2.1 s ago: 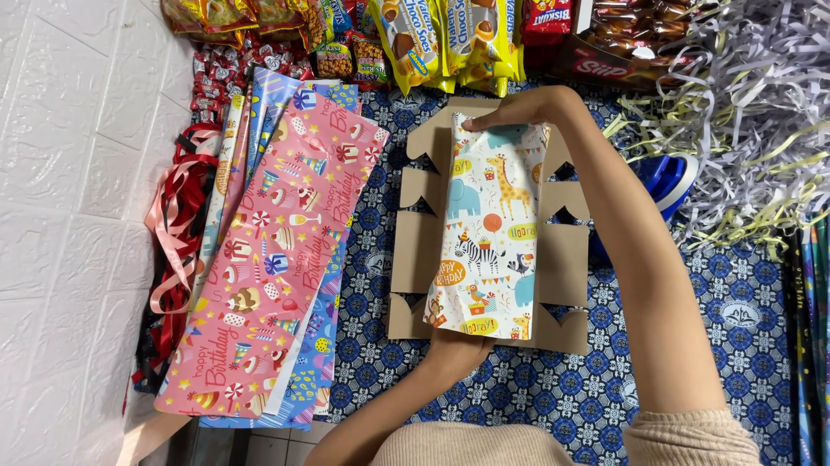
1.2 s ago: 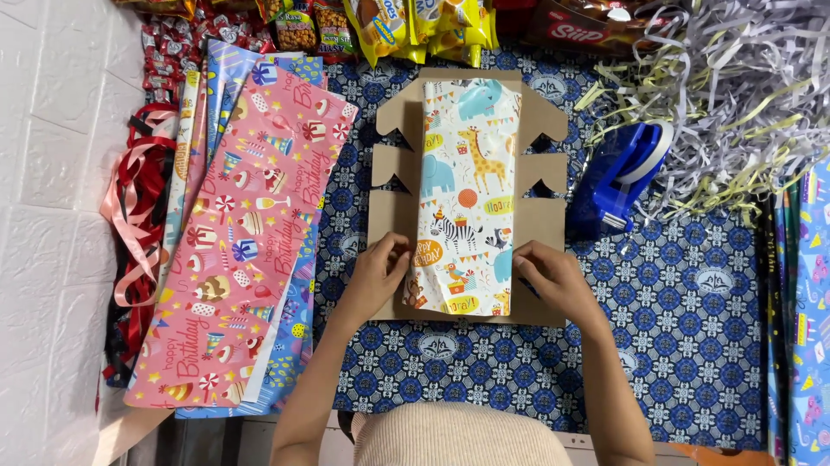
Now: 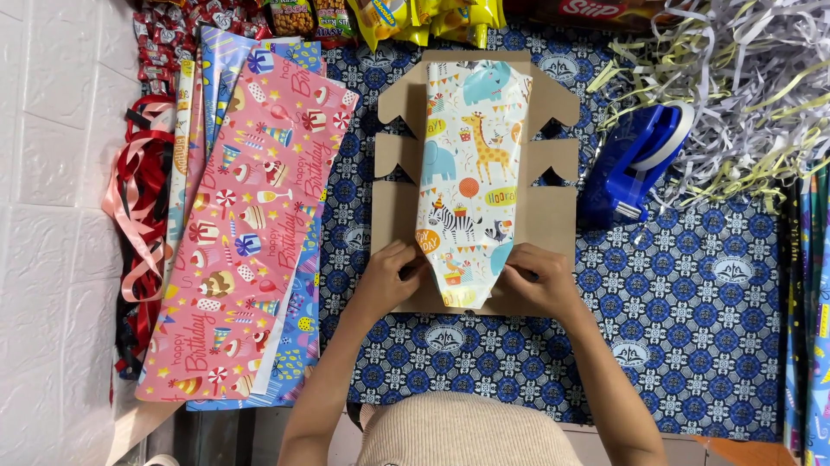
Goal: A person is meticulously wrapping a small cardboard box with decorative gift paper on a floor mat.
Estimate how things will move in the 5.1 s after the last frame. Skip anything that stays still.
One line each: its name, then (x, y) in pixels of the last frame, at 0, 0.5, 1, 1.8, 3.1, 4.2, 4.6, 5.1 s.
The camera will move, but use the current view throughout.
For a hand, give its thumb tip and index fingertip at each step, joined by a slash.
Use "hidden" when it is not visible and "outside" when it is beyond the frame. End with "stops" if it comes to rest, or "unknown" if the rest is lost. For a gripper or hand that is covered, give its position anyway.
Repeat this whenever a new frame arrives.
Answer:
left hand: (425, 263)/(419, 266) (415, 284)/(411, 282) (417, 282)/(426, 275) (430, 287)/(434, 280) (406, 267)/(422, 261) (438, 268)/(433, 272) (430, 255)/(410, 257) (432, 246)/(408, 230)
right hand: (502, 263)/(501, 271) (499, 270)/(498, 277) (491, 281)/(488, 277) (491, 279)/(487, 278) (501, 282)/(495, 275) (479, 270)/(488, 268) (472, 259)/(484, 266) (475, 257)/(488, 263)

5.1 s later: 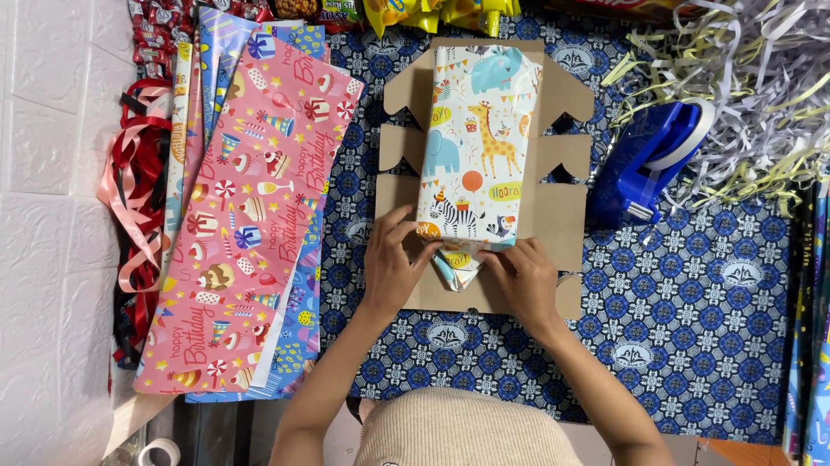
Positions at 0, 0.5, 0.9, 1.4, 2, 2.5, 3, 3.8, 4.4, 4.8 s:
left hand: (439, 241)/(414, 224) (431, 241)/(438, 197) (453, 243)/(436, 194) (446, 242)/(436, 197) (449, 242)/(436, 193) (444, 238)/(432, 192) (441, 234)/(434, 199) (451, 247)/(448, 235) stops
right hand: (482, 253)/(495, 259) (498, 249)/(523, 196) (490, 244)/(523, 199) (473, 242)/(522, 199) (478, 241)/(522, 197) (489, 273)/(488, 244) (480, 255)/(472, 246) (492, 252)/(492, 248) (497, 240)/(493, 244) (499, 240)/(493, 247)

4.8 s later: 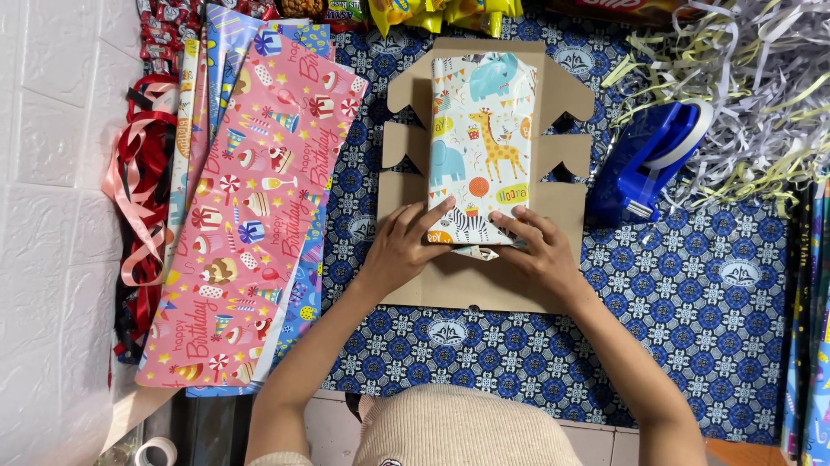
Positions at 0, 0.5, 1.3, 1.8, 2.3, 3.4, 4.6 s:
left hand: (449, 247)/(446, 239) (448, 243)/(454, 246) (455, 255)/(455, 250) (458, 257)/(469, 243) (462, 262)/(466, 249) stops
right hand: (501, 240)/(495, 247) (499, 242)/(487, 251) (496, 248)/(487, 253) (497, 250)/(489, 253) (498, 253)/(492, 255) (493, 255)/(486, 257) (491, 252)/(494, 253)

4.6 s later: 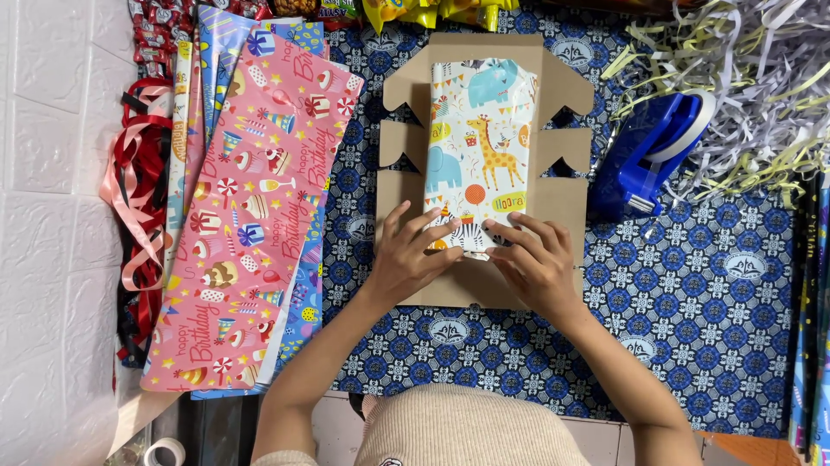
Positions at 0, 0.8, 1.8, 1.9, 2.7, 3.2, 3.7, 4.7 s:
left hand: (460, 254)/(461, 247) (470, 245)/(470, 231) (467, 240)/(479, 226) (463, 240)/(472, 229) (474, 237)/(483, 228) (471, 244)/(473, 229) (473, 246)/(467, 239) (473, 245)/(477, 235)
right hand: (489, 249)/(492, 250) (492, 245)/(495, 244) (308, 419)/(295, 432) (307, 405)/(285, 408) (347, 309)/(344, 303) (494, 251)/(497, 231) (492, 241)/(498, 242) (491, 235)/(492, 232)

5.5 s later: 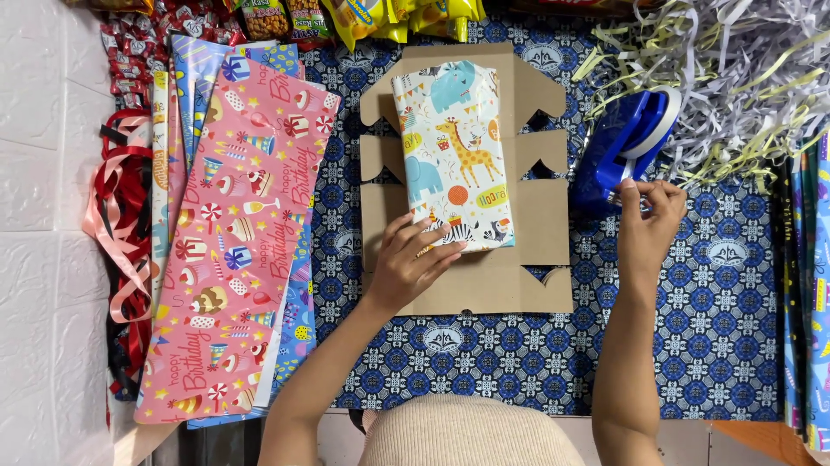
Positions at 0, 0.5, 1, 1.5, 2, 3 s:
strip of clear tape: (629, 172) (627, 199) (610, 208) (611, 214) (494, 245) (470, 249)
right hand: (626, 181)/(619, 192) (627, 204)/(622, 217) (605, 212)/(594, 219) (606, 220)/(598, 219) (510, 249)/(507, 243) (473, 256)/(468, 249)

